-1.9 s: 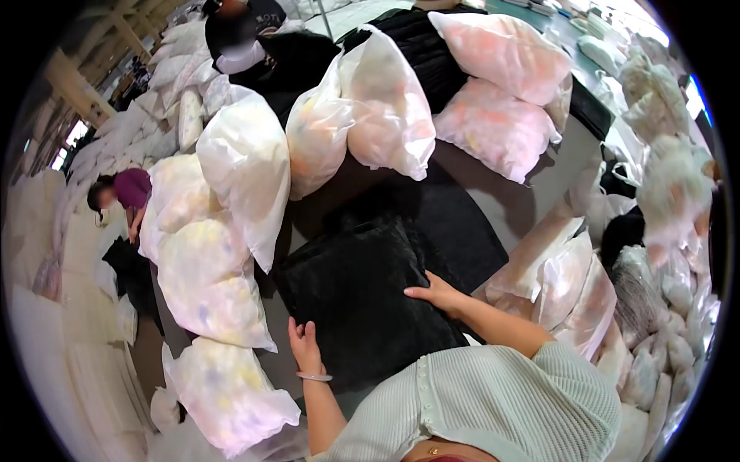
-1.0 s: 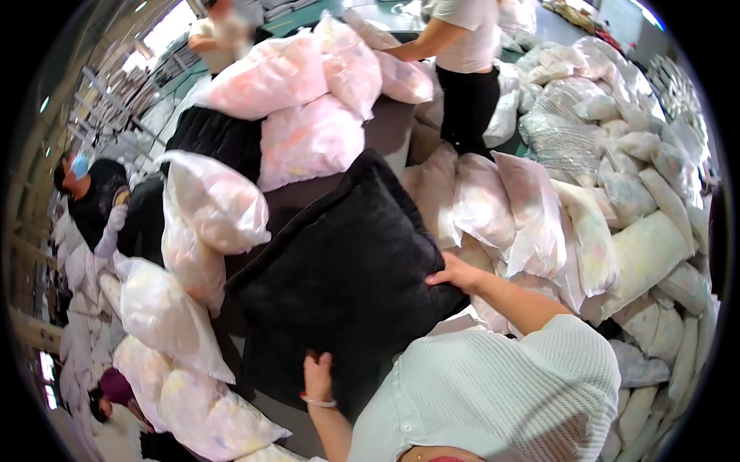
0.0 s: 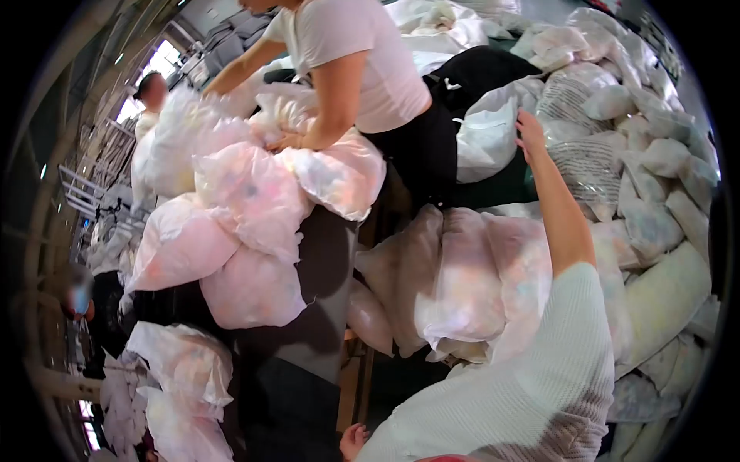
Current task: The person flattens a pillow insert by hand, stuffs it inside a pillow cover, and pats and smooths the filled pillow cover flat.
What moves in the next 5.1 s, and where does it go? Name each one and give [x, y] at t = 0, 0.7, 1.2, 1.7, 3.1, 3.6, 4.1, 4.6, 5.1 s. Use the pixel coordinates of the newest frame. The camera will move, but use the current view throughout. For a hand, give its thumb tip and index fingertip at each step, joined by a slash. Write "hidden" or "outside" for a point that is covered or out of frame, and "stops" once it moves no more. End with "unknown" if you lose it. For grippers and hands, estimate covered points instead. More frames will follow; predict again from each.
black plush filled pillow: [480, 73] outside hidden hidden hidden hidden hidden hidden hidden
left hand: [359, 427]/[357, 425] [345, 455]/[345, 449] outside outside outside outside outside/[253, 456] [277, 452]/[255, 446] [243, 444]/[229, 440]
right hand: [515, 110]/[516, 109] outside unknown

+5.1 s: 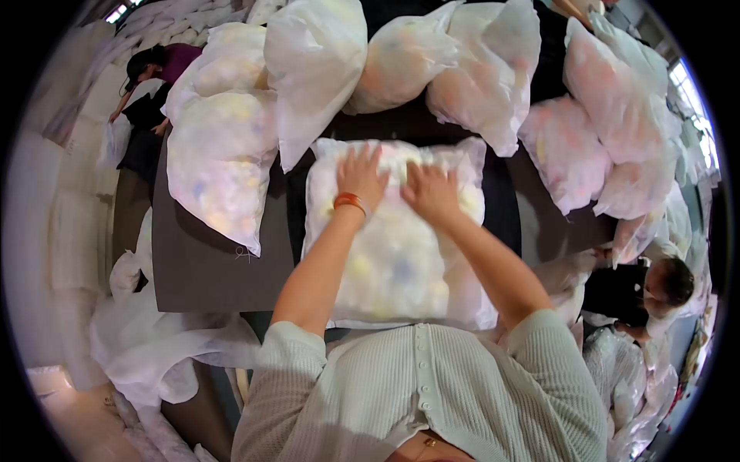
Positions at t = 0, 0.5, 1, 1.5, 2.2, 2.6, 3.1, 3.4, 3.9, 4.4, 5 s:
white pillow insert with pastel filling: [395, 234] [390, 225] [390, 255] [405, 295] [408, 295] [407, 302] [404, 292] [388, 291] [412, 281] [401, 248] [380, 218]
left hand: [385, 173]/[378, 149] [389, 176]/[373, 143] [346, 220]/[327, 194] [375, 267]/[352, 234] [366, 264]/[353, 243] [383, 274]/[374, 257] [383, 268]/[372, 263] [361, 259]/[334, 216] [357, 234]/[347, 238] [408, 260]/[409, 228] [379, 220]/[373, 191]
right hand: [405, 192]/[414, 171] [396, 186]/[406, 156] [381, 189]/[381, 130] [370, 254]/[370, 231] [378, 241]/[375, 231] [377, 260]/[380, 256] [380, 229]/[384, 233] [381, 240]/[373, 220] [377, 232]/[381, 226] [451, 215]/[479, 197] [455, 188]/[435, 196]

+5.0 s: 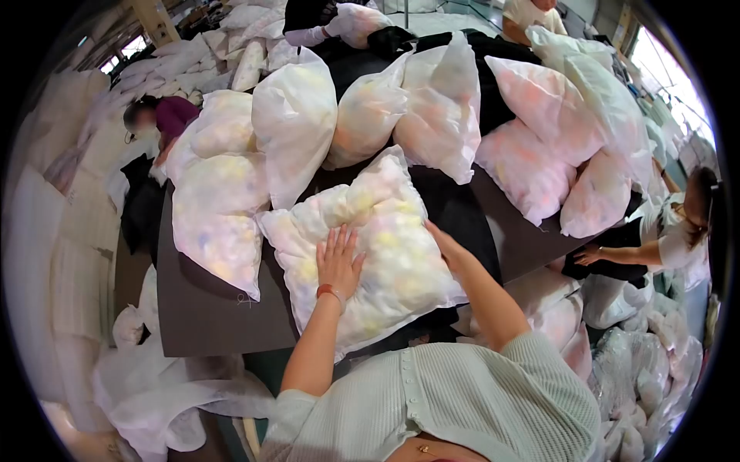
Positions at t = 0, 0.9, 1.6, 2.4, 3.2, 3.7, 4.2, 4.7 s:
white pillow insert with pastel filling: [361, 252] [371, 250] [354, 250] [364, 248] [374, 241] [382, 237] [400, 247] [392, 252]
left hand: [361, 255]/[353, 231] [384, 264]/[374, 252] [358, 266]/[347, 272] [410, 293]/[400, 262] [406, 295]/[409, 266] [406, 299]/[401, 269] [397, 270]/[399, 247] [414, 262]/[406, 235]
right hand: [424, 219]/[409, 230] [417, 271]/[411, 263] [399, 265]/[381, 259] [414, 269]/[400, 264] [447, 258]/[419, 257] [432, 266]/[418, 264] [449, 257]/[435, 250] [446, 250]/[432, 241]

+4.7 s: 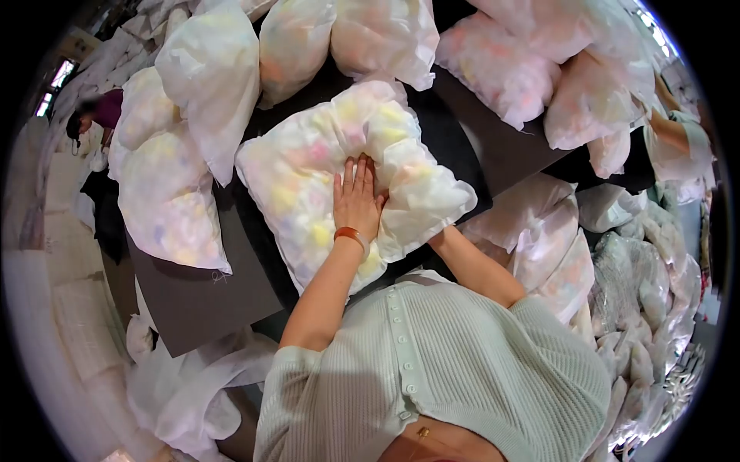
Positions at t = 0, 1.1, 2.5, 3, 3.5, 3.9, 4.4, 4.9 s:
white pillow insert with pastel filling: [353, 185] [354, 186] [462, 153] [444, 130] [467, 152] [458, 145] [475, 184] [416, 166]
left hand: [381, 191]/[365, 161] [328, 242]/[312, 207] [475, 193]/[463, 163] [440, 185]/[426, 152] [458, 205]/[474, 177] [443, 190]/[445, 163] [463, 169]/[454, 128] [395, 181]/[390, 154]
right hand: [416, 172]/[398, 163] [391, 226]/[361, 228] [482, 205]/[456, 195] [475, 177]/[441, 171] [476, 223]/[471, 214] [483, 212]/[464, 197] [477, 198]/[460, 183] [500, 165]/[496, 153]

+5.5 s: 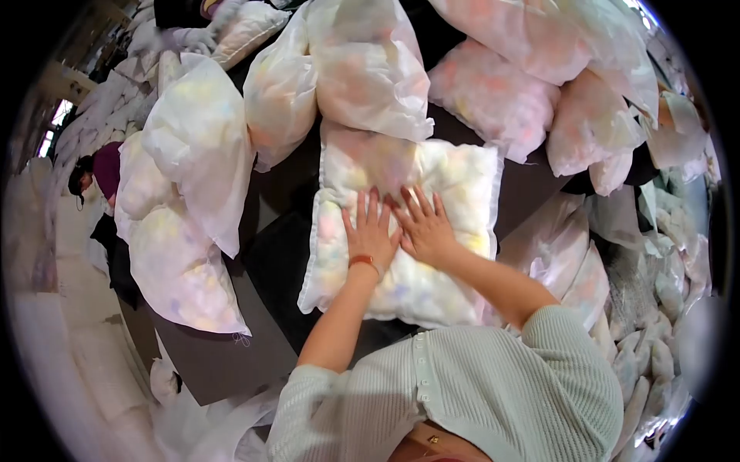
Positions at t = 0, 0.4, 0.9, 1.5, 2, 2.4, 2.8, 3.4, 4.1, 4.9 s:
white pillow insert with pastel filling: [402, 225] [392, 240] [393, 245] [414, 265] [422, 252] [400, 240] [370, 299] [360, 284] [351, 286] [352, 285]
black plush pillow cover: [283, 266] [283, 266] [283, 266] [283, 266] [329, 294] [333, 291] [285, 303] [247, 296] [249, 325] [254, 296]
left hand: [400, 225]/[386, 194] [389, 264]/[379, 228] [366, 287]/[370, 276] [388, 293]/[386, 281] [348, 290]/[335, 286] [326, 293]/[328, 291] [301, 306]/[297, 308] [275, 340]/[265, 341] [287, 317]/[286, 328] [291, 263]/[287, 267]
right hand: [403, 237]/[396, 203] [396, 176]/[393, 153] [360, 208]/[343, 186] [428, 264]/[418, 242] [421, 249]/[410, 230] [443, 259]/[412, 244] [371, 313]/[353, 313] [297, 293]/[286, 281] [293, 320]/[288, 316] [276, 315]/[260, 294]

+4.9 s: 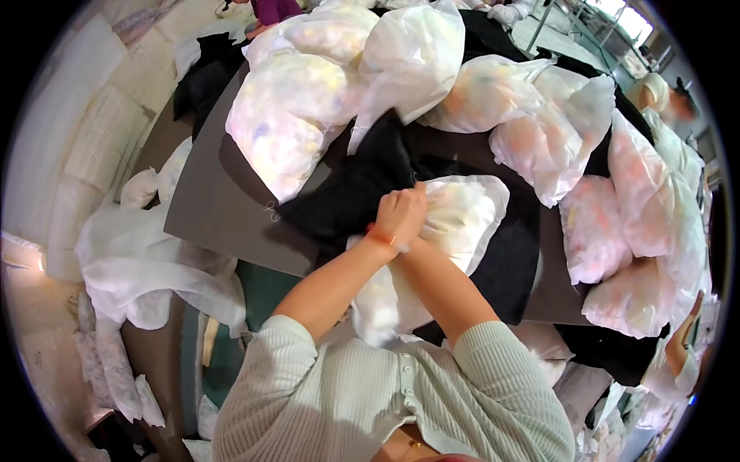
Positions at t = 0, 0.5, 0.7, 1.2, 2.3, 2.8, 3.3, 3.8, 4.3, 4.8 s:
white pillow insert with pastel filling: [430, 248] [420, 247] [428, 239] [415, 231] [402, 249] [408, 250] [451, 244] [450, 248] [433, 242] [360, 195]
black plush pillow cover: [356, 185] [347, 168] [340, 170] [328, 171] [302, 191] [336, 172] [367, 207] [378, 258] [378, 258] [387, 270]
left hand: [416, 192]/[409, 191] [367, 172]/[360, 176] [405, 189]/[385, 195] [357, 215]/[353, 203] [350, 215]/[335, 220] [358, 212]/[349, 211] [398, 229]/[389, 224] [490, 146]/[479, 113] [416, 254]/[450, 212] [342, 174]/[348, 151]
right hand: [349, 216]/[355, 190] [368, 225]/[377, 200] [363, 193]/[363, 175] [350, 163]/[348, 151] [345, 232]/[339, 230] [367, 244]/[365, 240] [493, 221]/[489, 213] [497, 299]/[493, 279] [446, 235]/[450, 221] [395, 221]/[394, 217]

